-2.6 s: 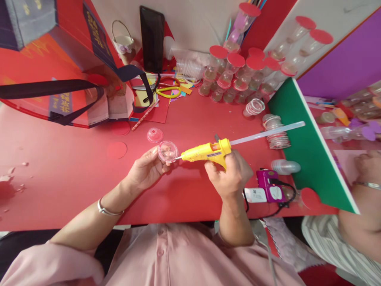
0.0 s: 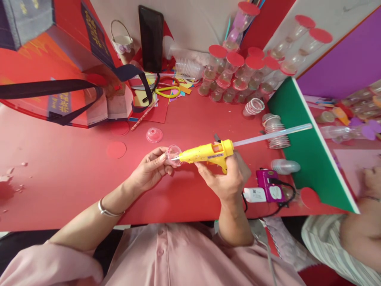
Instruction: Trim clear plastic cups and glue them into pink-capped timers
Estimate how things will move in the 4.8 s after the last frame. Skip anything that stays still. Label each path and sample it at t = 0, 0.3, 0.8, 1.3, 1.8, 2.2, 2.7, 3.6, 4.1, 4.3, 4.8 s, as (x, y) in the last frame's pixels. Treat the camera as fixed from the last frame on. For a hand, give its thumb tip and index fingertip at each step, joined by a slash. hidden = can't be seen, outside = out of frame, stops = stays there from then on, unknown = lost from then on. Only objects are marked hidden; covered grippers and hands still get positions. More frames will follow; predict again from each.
right hand: (196, 160)/(217, 149) (204, 157)/(217, 150) (212, 156)/(219, 148) (213, 157)/(218, 148) (213, 157)/(218, 149) (212, 157)/(217, 149) (212, 157)/(217, 147) (213, 156)/(218, 149) stops

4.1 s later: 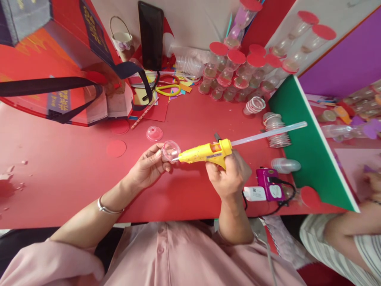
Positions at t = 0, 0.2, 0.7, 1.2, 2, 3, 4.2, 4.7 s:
yellow hot glue gun: (210, 152) (210, 152) (211, 151) (213, 149) (230, 137) (226, 140) stops
small clear plastic cup: (171, 152) (170, 151) (169, 150) (167, 150) (168, 151) (190, 159) stops
left hand: (161, 154)/(166, 148) (161, 153)/(165, 147) (159, 152)/(164, 147) (158, 152)/(166, 146) (161, 153)/(162, 146) (190, 168)/(190, 155) (188, 166)/(191, 152) (187, 164)/(193, 151)
right hand: (215, 156)/(217, 148) (215, 156)/(218, 148) (216, 154)/(217, 154) (218, 154)/(219, 149) (230, 148)/(237, 145) (210, 162)/(206, 153) (204, 165)/(200, 153) (204, 164)/(200, 154)

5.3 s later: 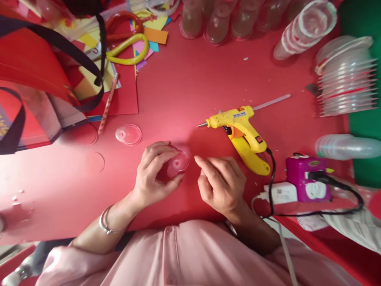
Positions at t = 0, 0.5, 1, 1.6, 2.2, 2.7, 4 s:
small clear plastic cup: (178, 162) (168, 170) (164, 176) (165, 177) (165, 176) (166, 176) (184, 169)
left hand: (182, 172)/(179, 155) (156, 182)/(151, 155) (130, 204)/(159, 156) (134, 196)/(161, 155) (132, 197)/(162, 155) (140, 200)/(166, 156) (187, 169)/(186, 147)
right hand: (204, 172)/(195, 159) (191, 184)/(177, 184) (194, 181)/(175, 179) (195, 178)/(181, 182) (196, 176)/(182, 180) (196, 176)/(182, 180) (238, 194)/(227, 195)

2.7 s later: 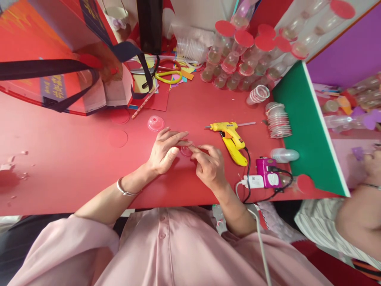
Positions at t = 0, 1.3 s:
small clear plastic cup: (185, 150) (196, 150)
left hand: (178, 151)/(191, 134) (198, 150)/(200, 134)
right hand: (202, 159)/(192, 160) (234, 159)/(230, 151)

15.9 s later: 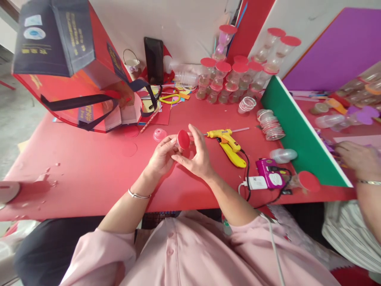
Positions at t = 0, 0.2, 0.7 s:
small clear plastic cup: (181, 143) (178, 142) (182, 152)
red paper disc: (184, 140) (184, 142) (184, 153)
left hand: (176, 138)/(180, 139) (180, 142)/(176, 137) (182, 154)/(184, 137)
right hand: (173, 156)/(188, 126) (189, 146)/(199, 124) (195, 141)/(188, 136)

